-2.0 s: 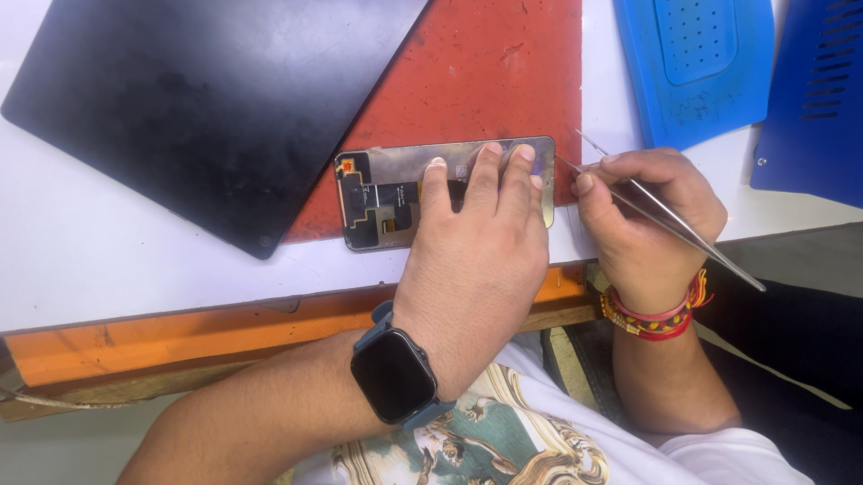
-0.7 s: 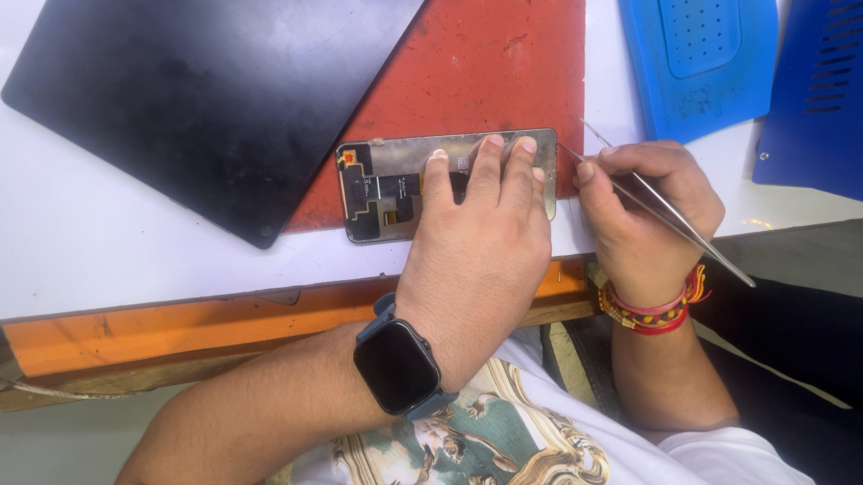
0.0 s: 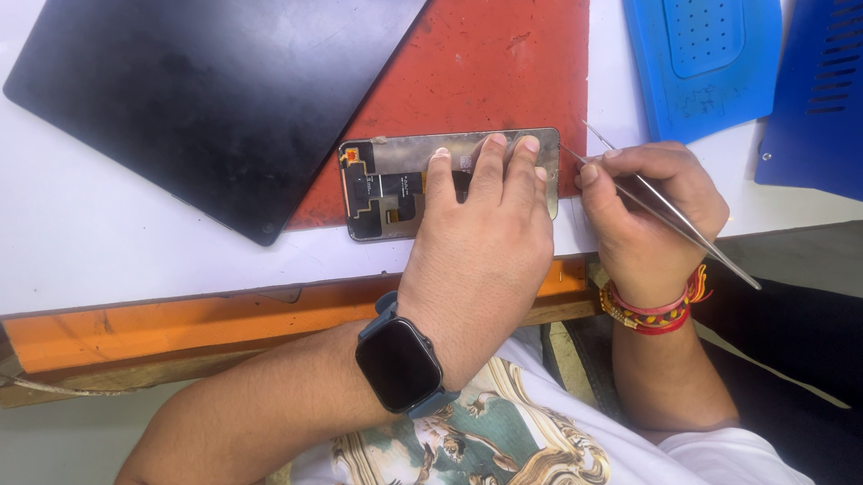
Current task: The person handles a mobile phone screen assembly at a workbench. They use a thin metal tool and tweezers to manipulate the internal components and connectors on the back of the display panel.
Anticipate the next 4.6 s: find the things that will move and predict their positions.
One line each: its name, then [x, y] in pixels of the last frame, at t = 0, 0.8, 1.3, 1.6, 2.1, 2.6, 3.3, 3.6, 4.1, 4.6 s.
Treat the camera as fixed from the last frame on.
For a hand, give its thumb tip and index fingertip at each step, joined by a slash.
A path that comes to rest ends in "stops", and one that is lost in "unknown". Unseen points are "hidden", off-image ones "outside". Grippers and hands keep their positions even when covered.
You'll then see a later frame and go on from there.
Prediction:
metal tweezers: [666, 212] [665, 211] [664, 208] [660, 207] [661, 212] [660, 210] [667, 220] [652, 224] stops
right hand: [589, 165]/[611, 170] [588, 164]/[610, 169] [586, 162]/[609, 168] [584, 161]/[607, 167] [584, 162]/[608, 170] [586, 162]/[610, 161] [587, 174]/[608, 172] [580, 175]/[601, 192] stops

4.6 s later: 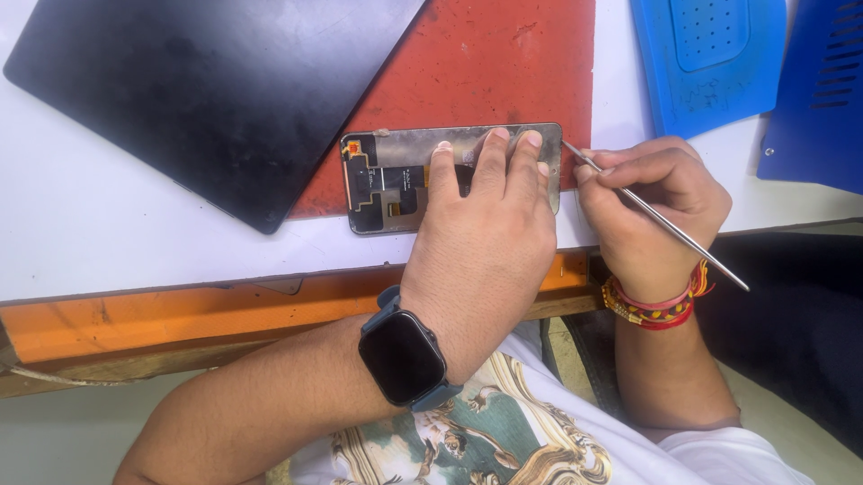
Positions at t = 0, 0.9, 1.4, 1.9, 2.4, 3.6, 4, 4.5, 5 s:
metal tweezers: [657, 216] [657, 219] [652, 218] [644, 223] [650, 222] [659, 240] [643, 239] stops
right hand: [585, 166]/[607, 182] [589, 172]/[611, 184] [587, 166]/[608, 186] [586, 166]/[605, 186] [597, 159]/[614, 181] [599, 188]/[622, 202] [582, 191]/[604, 205] stops

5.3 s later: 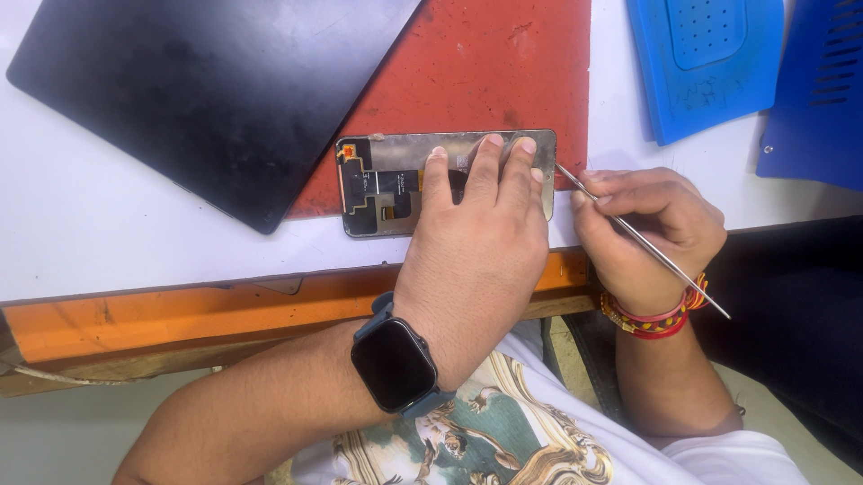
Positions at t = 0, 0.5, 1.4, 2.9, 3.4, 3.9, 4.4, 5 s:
metal tweezers: [645, 241] [645, 242] [641, 239] [671, 232] [704, 174] [701, 158] stops
right hand: [582, 190]/[603, 207] [583, 190]/[605, 206] [582, 187]/[604, 206] [616, 176]/[619, 166] [615, 156]/[664, 129] [608, 149]/[658, 145] stops

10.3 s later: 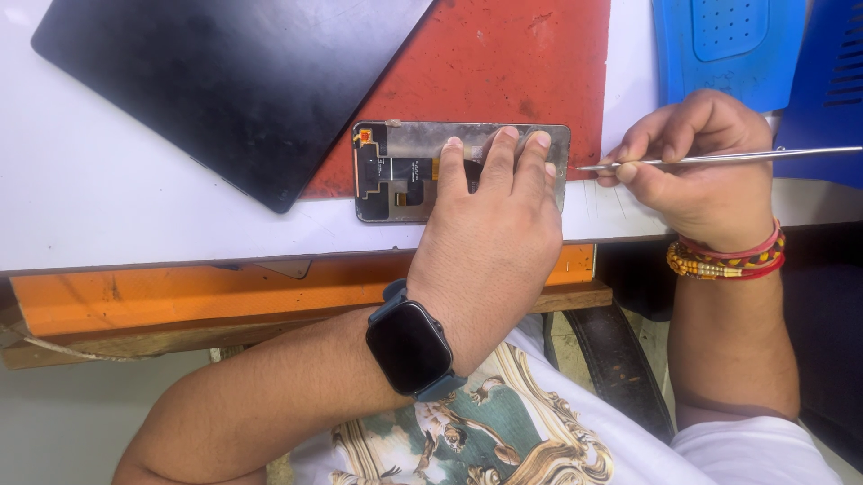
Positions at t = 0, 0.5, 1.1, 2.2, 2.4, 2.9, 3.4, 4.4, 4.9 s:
metal tweezers: [721, 159] [726, 164] [741, 167] [773, 221] [706, 202] [694, 180] [722, 183] [777, 253] [799, 277]
right hand: [627, 159]/[672, 161] [634, 174]/[684, 170] [656, 187]/[701, 177] [691, 225]/[743, 208] [624, 186]/[674, 182] [610, 170]/[654, 171] [638, 185]/[684, 180] [731, 277]/[771, 250] [777, 302]/[816, 274]

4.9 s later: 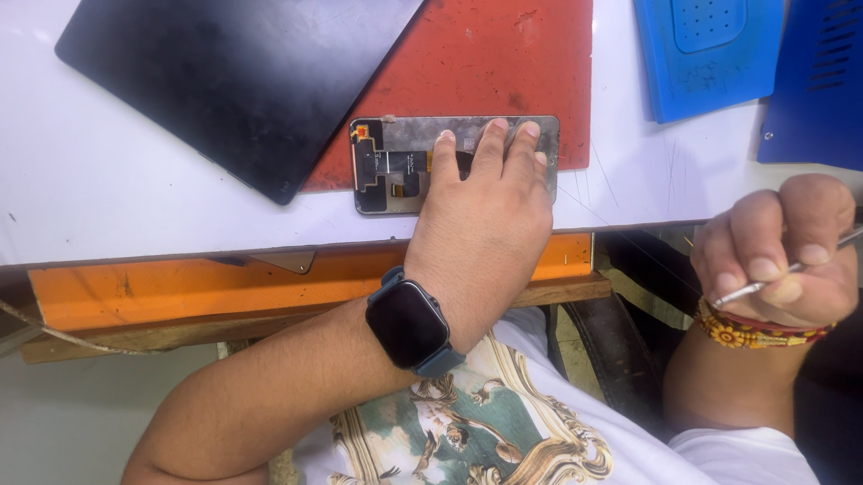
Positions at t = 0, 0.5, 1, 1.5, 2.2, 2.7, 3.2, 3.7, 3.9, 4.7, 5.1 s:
phone screen assembly: [454, 164] [455, 166] [455, 165] [453, 164] [469, 170] [470, 180] [458, 159] [462, 143] [474, 140] [483, 137] [491, 140]
metal tweezers: [796, 267] [828, 316] [845, 450] [770, 326] [676, 172] [693, 180] [723, 270] [664, 258] [673, 251] [628, 201] [627, 207]
left hand: [517, 216]/[531, 158] [519, 214]/[530, 159] [517, 213]/[528, 158] [517, 208]/[527, 153] [548, 188]/[533, 151] [524, 163]/[514, 160] [516, 164]/[552, 106] [544, 170]/[530, 101] [516, 146]/[510, 98] [502, 145]/[522, 81] [505, 147]/[524, 81]
right hand: [775, 293]/[813, 263] [818, 334]/[855, 302] outside unknown

